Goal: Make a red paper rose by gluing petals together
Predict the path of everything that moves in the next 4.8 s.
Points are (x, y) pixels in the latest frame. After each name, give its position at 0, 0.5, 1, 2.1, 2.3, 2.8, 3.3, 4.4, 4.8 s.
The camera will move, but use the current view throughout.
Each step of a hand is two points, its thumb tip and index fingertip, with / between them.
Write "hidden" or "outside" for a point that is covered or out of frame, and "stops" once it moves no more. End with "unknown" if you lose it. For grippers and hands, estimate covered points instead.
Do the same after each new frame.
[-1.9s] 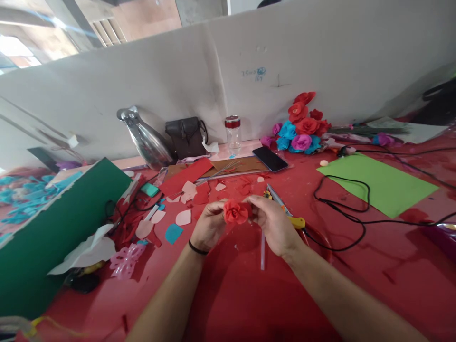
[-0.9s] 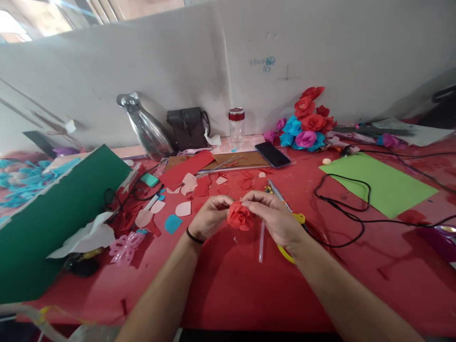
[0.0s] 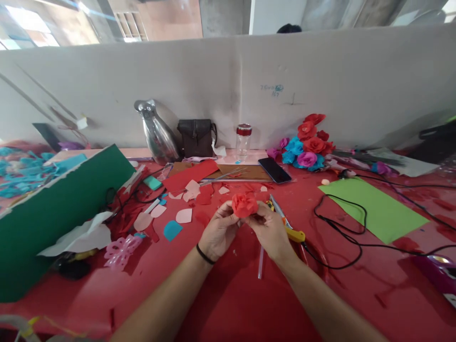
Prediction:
left hand: (242, 216)/(237, 206) (235, 210)/(233, 204) (232, 205)/(233, 201) (239, 210)/(235, 214) (240, 212)/(235, 216) (243, 211)/(239, 215) (241, 213)/(240, 212) (243, 213)/(242, 211) (248, 215)/(248, 218)
right hand: (241, 214)/(238, 212) (245, 214)/(239, 210) (240, 215)/(239, 211) (243, 213)/(246, 222) (245, 215)/(250, 225) (249, 208)/(248, 211) (248, 211)/(249, 217) (256, 206)/(257, 207) (257, 202)/(255, 203)

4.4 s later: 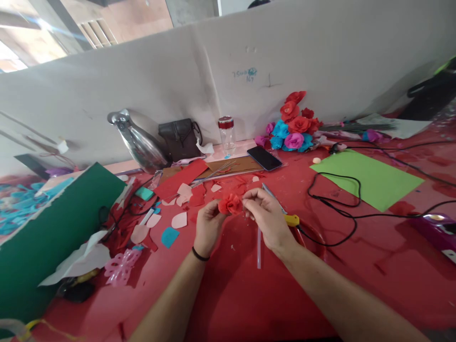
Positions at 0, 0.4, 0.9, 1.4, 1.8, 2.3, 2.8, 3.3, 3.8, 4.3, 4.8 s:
red paper rose: (231, 205) (234, 207) (240, 213) (245, 219) (246, 222) (231, 199) (224, 205) (230, 204) (232, 204) stops
left hand: (233, 209)/(232, 207) (238, 210)/(238, 213) (238, 213)/(238, 220) (242, 219)/(242, 227) (244, 222)/(242, 230) (226, 209)/(227, 202) (230, 211)/(227, 209) (231, 213)/(230, 212) (227, 217)/(230, 215) (224, 214)/(229, 210) (223, 210)/(229, 207)
right hand: (243, 199)/(244, 201) (242, 196)/(241, 197) (241, 197)/(244, 207) (238, 200)/(243, 213) (241, 209)/(239, 212) (226, 221)/(238, 210) (232, 219)/(227, 218) (229, 223)/(227, 221) (231, 224)/(223, 224) (232, 217)/(237, 214) (232, 213)/(239, 210)

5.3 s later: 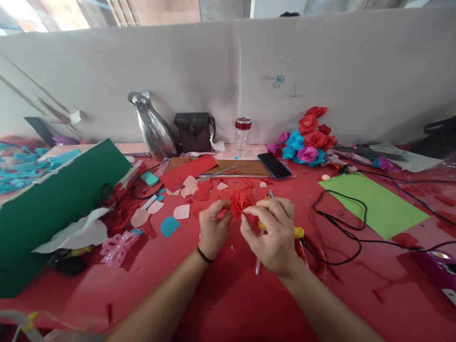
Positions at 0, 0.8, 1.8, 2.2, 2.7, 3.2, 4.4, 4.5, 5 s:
red paper rose: (242, 201) (240, 203) (236, 201) (241, 204) (242, 207) (247, 214) (240, 204) stops
left hand: (229, 212)/(236, 209) (233, 211)/(237, 210) (237, 206)/(237, 207) (234, 210)/(238, 209) (237, 210)/(239, 212) (238, 212)/(245, 216) (238, 209)/(239, 210) stops
right hand: (245, 215)/(245, 213) (248, 216)/(245, 214) (254, 215)/(250, 213) (252, 216)/(243, 213) (264, 209)/(259, 208) (257, 207)/(255, 209) (261, 204)/(255, 205) (259, 205)/(253, 203) (262, 203)/(260, 211)

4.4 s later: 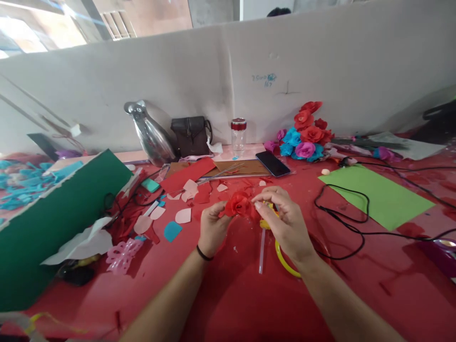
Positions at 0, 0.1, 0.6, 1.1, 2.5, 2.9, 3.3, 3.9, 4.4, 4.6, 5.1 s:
red paper rose: (239, 205) (239, 205) (241, 205) (236, 204) (235, 205) (236, 201) (237, 195) (238, 202) (238, 205) (238, 203) (234, 200)
left hand: (238, 210)/(239, 210) (238, 210)/(240, 211) (239, 211)/(240, 209) (242, 210)/(240, 209) (245, 212)/(241, 211) (245, 210)/(242, 210) (243, 210)/(239, 216) (247, 213)/(244, 212) (246, 213)/(244, 211) (246, 212)/(244, 210) (237, 208)/(235, 204)
right hand: (259, 204)/(253, 205) (257, 205)/(251, 203) (260, 203)/(258, 210) (248, 211)/(250, 218) (253, 203)/(252, 210) (258, 200)/(253, 196) (243, 207)/(240, 210) (248, 210)/(246, 213) (252, 204)/(253, 214) (257, 198)/(256, 210) (261, 196)/(260, 208)

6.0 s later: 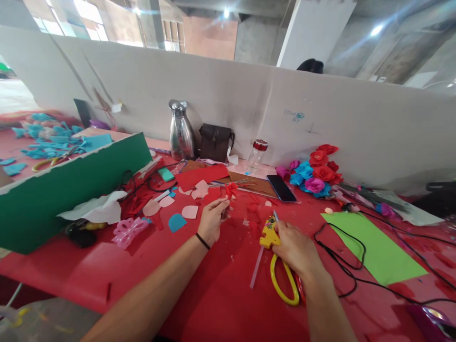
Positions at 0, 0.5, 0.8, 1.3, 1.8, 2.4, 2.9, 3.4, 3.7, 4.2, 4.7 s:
red paper rose: (229, 191) (230, 191) (235, 193) (241, 196) (241, 196) (239, 194) (193, 168) (180, 164) (171, 162) (220, 176) (241, 192)
yellow hot glue gun: (270, 235) (282, 211) (263, 219) (262, 218) (262, 217) (263, 217) (271, 230) (289, 235) stops
red paper petal: (212, 195) (212, 195) (212, 195) (212, 195) (212, 195) (212, 195) (212, 195) (212, 195) (212, 197) (244, 205) (237, 210)
left hand: (231, 202)/(230, 203) (230, 201)/(227, 203) (234, 206)/(232, 206) (237, 208)/(236, 209) (238, 207)/(236, 210) (235, 206)/(235, 207) (200, 181)/(195, 181) unknown
right hand: (279, 244)/(276, 234) (275, 218)/(276, 215) (252, 223)/(255, 228) (252, 222)/(254, 226) (253, 221)/(260, 229) (257, 219)/(265, 227) (277, 239)/(277, 229) (227, 211)/(224, 213) (214, 201)/(214, 201) (247, 205)/(248, 203) (240, 216)/(242, 213)

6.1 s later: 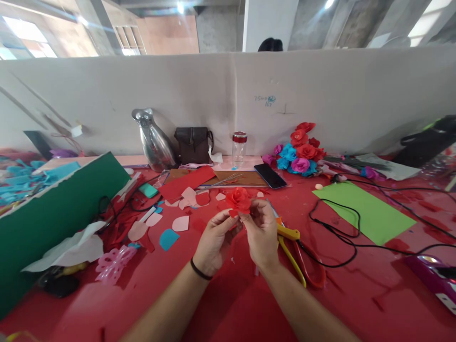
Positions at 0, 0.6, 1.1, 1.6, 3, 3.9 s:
red paper rose: (239, 199) (228, 199) (234, 203) (232, 207) (233, 205) (238, 201)
right hand: (241, 210)/(248, 207) (237, 214)/(234, 212) (238, 215)/(232, 210) (237, 218)/(232, 216) (235, 218)/(231, 214) (234, 214)/(234, 206)

